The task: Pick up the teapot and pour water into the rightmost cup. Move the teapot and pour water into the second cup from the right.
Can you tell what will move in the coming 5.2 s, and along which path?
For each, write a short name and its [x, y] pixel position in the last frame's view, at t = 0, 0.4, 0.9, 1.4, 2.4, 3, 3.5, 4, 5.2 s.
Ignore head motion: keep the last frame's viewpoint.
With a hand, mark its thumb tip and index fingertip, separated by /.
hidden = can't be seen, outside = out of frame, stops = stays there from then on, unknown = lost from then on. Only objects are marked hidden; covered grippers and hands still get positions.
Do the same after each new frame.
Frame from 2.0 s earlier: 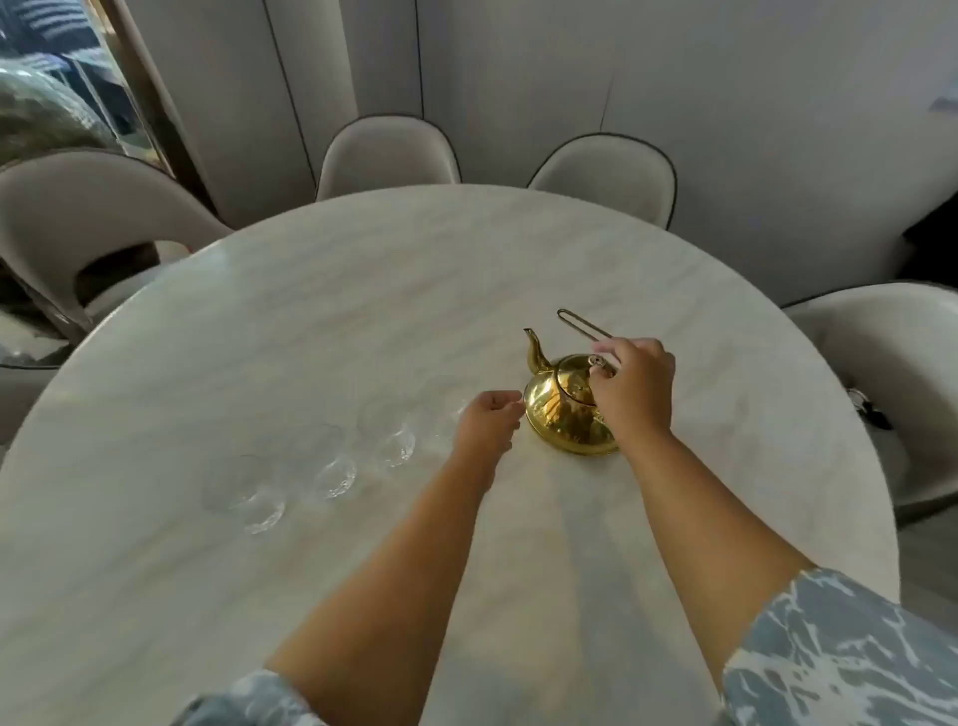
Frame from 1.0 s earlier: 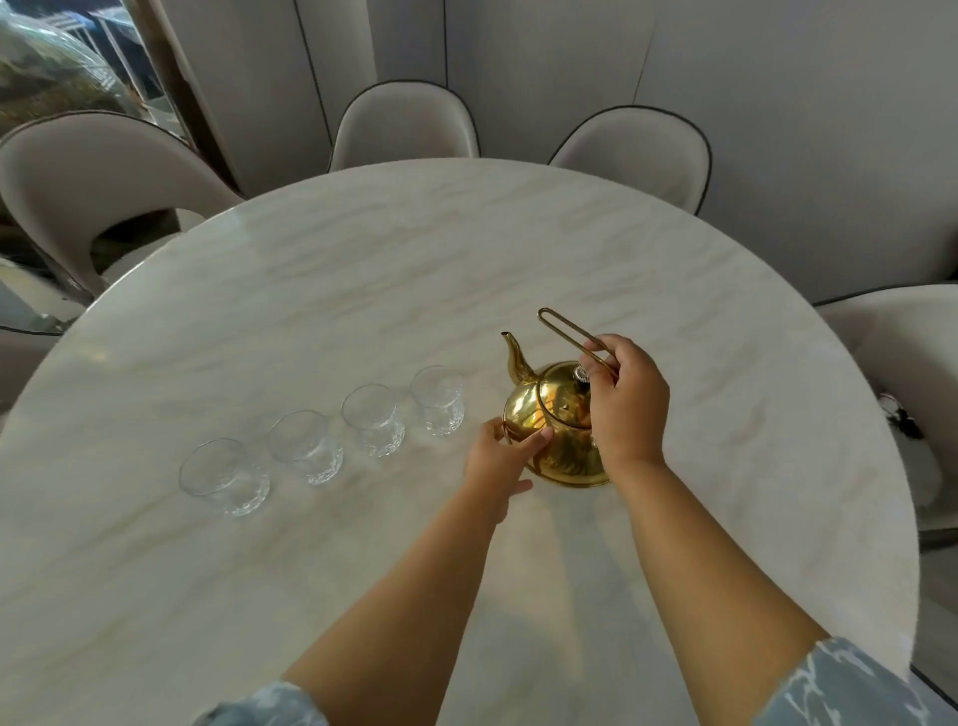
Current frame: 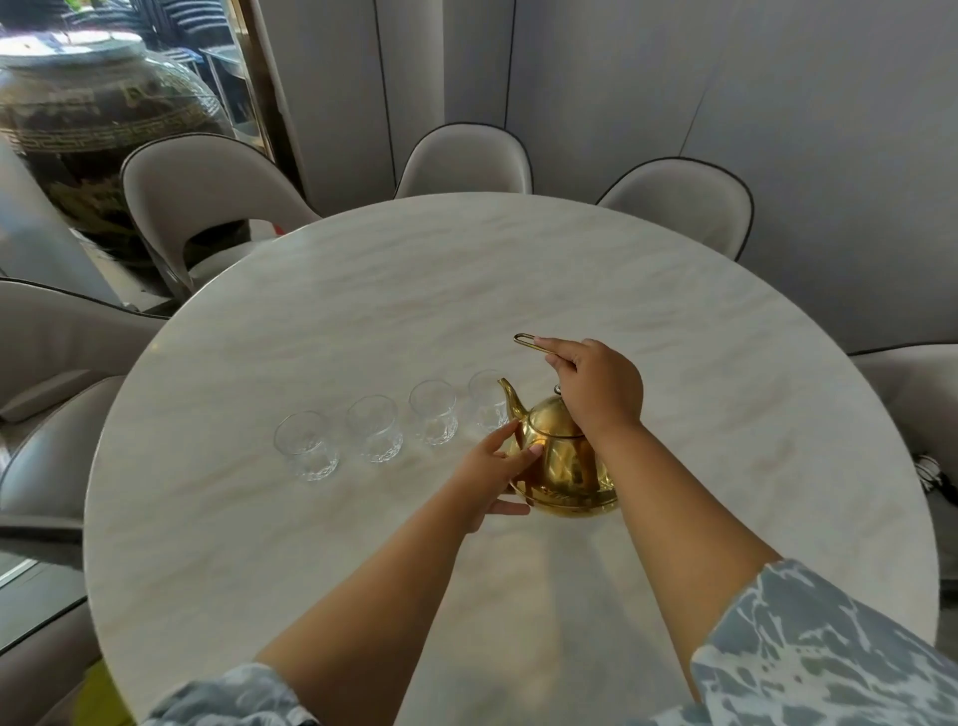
gold metal teapot: [564, 454] [561, 451] [563, 449] [560, 445] [561, 446] [564, 445] [564, 456] [547, 464] [503, 455]
left hand: [544, 449]/[519, 424] [539, 445]/[518, 428] [538, 438]/[520, 427] [532, 431]/[516, 422] [535, 430]/[519, 423] [534, 429]/[520, 421] [537, 442]/[518, 427] [522, 452]/[507, 427] [468, 443]/[459, 436]
right hand: [552, 348]/[540, 331] [538, 338]/[526, 330] [537, 332]/[525, 326] [531, 326]/[521, 321] [534, 324]/[523, 319] [530, 325]/[522, 319] [541, 338]/[532, 330] [540, 358]/[529, 340] [457, 339]/[449, 336]

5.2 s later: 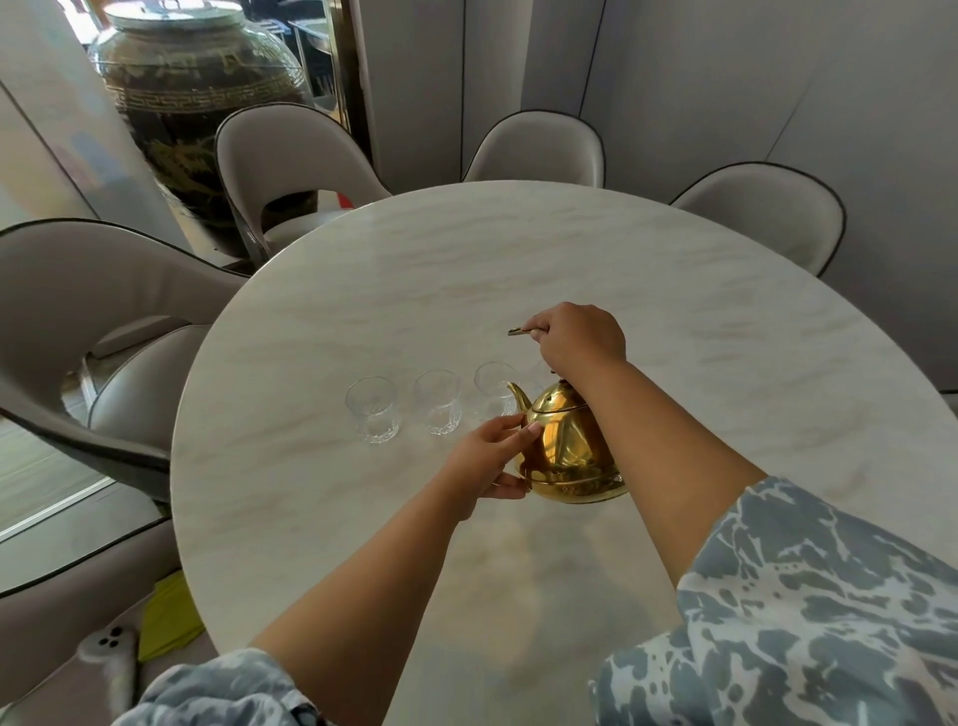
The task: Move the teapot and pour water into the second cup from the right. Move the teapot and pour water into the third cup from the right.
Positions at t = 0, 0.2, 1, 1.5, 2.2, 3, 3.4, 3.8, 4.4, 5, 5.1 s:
gold metal teapot: [570, 443] [570, 442] [574, 441] [573, 441] [573, 442] [537, 456] [510, 449] [512, 443] stops
left hand: [539, 426]/[526, 419] [538, 424]/[525, 417] [542, 422]/[531, 416] [542, 422]/[531, 416] [543, 424]/[532, 418] [511, 443]/[495, 422] [478, 433]/[467, 422] [476, 427]/[468, 420] [475, 431]/[470, 424] stops
right hand: [540, 323]/[530, 320] [539, 321]/[528, 318] [542, 317]/[533, 315] [543, 319]/[531, 316] [544, 318]/[533, 315] [524, 340]/[512, 324] [478, 326]/[466, 321] stops

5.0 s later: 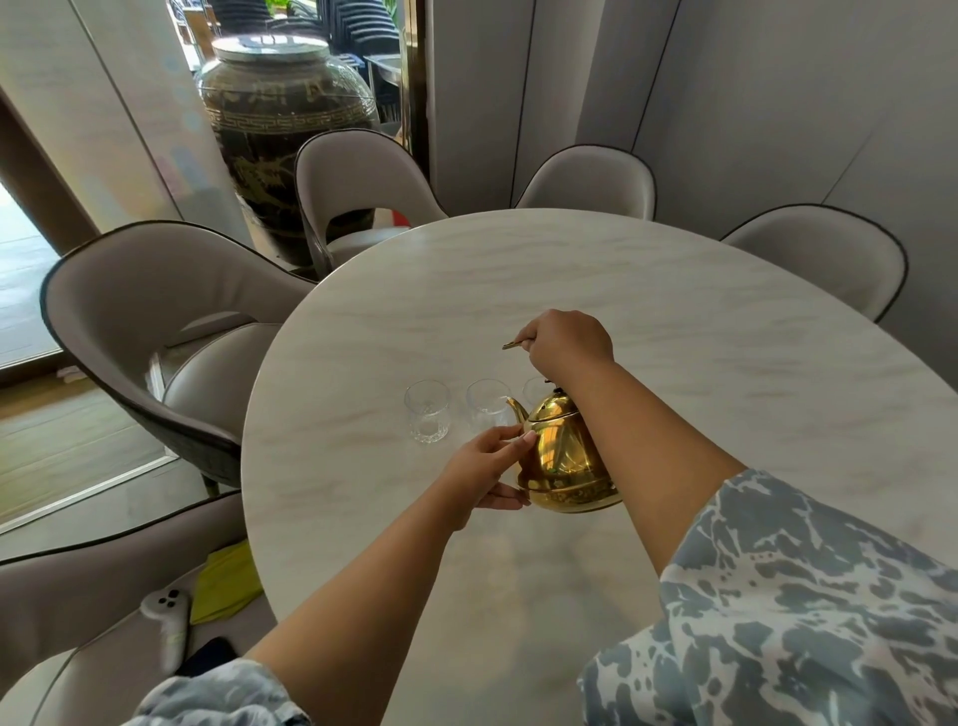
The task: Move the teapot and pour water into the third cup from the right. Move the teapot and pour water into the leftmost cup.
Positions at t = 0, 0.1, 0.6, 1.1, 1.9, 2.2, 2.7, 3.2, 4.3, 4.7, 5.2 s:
gold metal teapot: [567, 454] [567, 453] [568, 451] [565, 453] [550, 469] [517, 459] [497, 450] [499, 447] [498, 444] [501, 438] [504, 436]
left hand: [535, 435]/[526, 432] [535, 436]/[527, 433] [536, 433]/[527, 431] [532, 434]/[525, 431] [520, 450]/[506, 433] [485, 441]/[475, 428] [461, 435]/[456, 431] [461, 430]/[459, 428] [456, 438]/[455, 428] [459, 432]/[458, 422] [460, 431]/[461, 423]
right hand: [536, 334]/[522, 332] [537, 335]/[523, 332] [538, 333]/[522, 331] [537, 335]/[521, 332] [537, 351]/[525, 339] [495, 340]/[483, 332] [456, 334]/[445, 332] [459, 331]/[447, 329] [457, 327]/[443, 326] stops

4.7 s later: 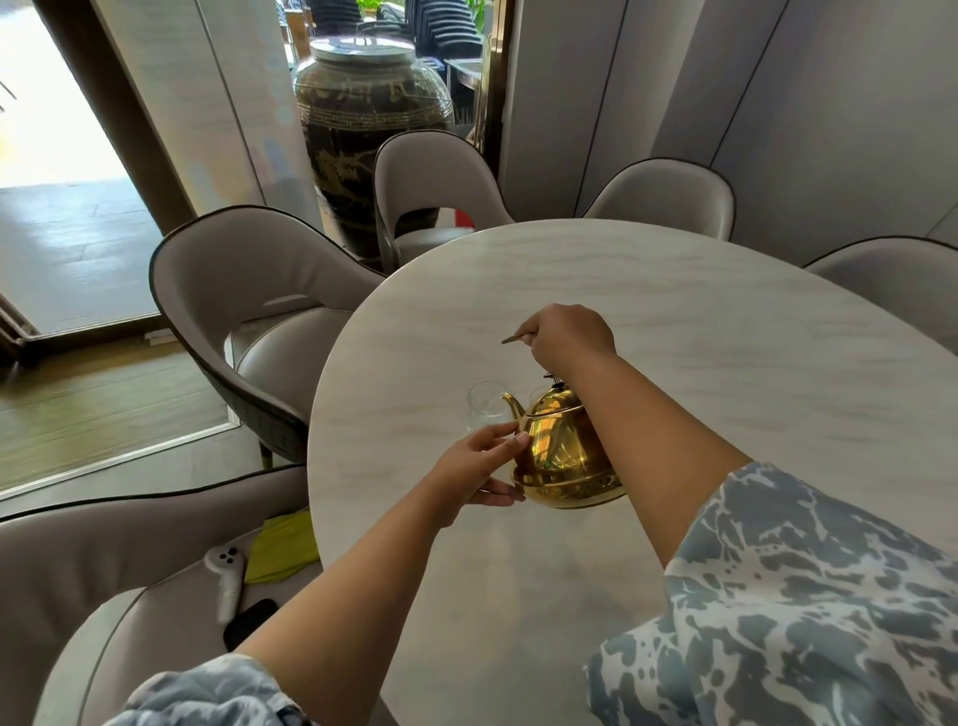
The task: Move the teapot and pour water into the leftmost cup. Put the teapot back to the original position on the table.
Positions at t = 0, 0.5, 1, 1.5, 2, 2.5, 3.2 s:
gold metal teapot: [567, 448] [570, 446] [568, 445] [566, 473] [638, 518] [770, 526] [764, 476]
left hand: [528, 437]/[523, 426] [529, 435]/[526, 427] [528, 435]/[526, 428] [530, 457]/[522, 433] [603, 502]/[578, 461] [738, 506]/[707, 476] [743, 481]/[712, 444]
right hand: [536, 328]/[522, 325] [536, 329]/[523, 325] [535, 328]/[522, 325] [560, 358]/[547, 347] [669, 419]/[676, 412] [822, 441]/[831, 436] [807, 417]/[820, 410]

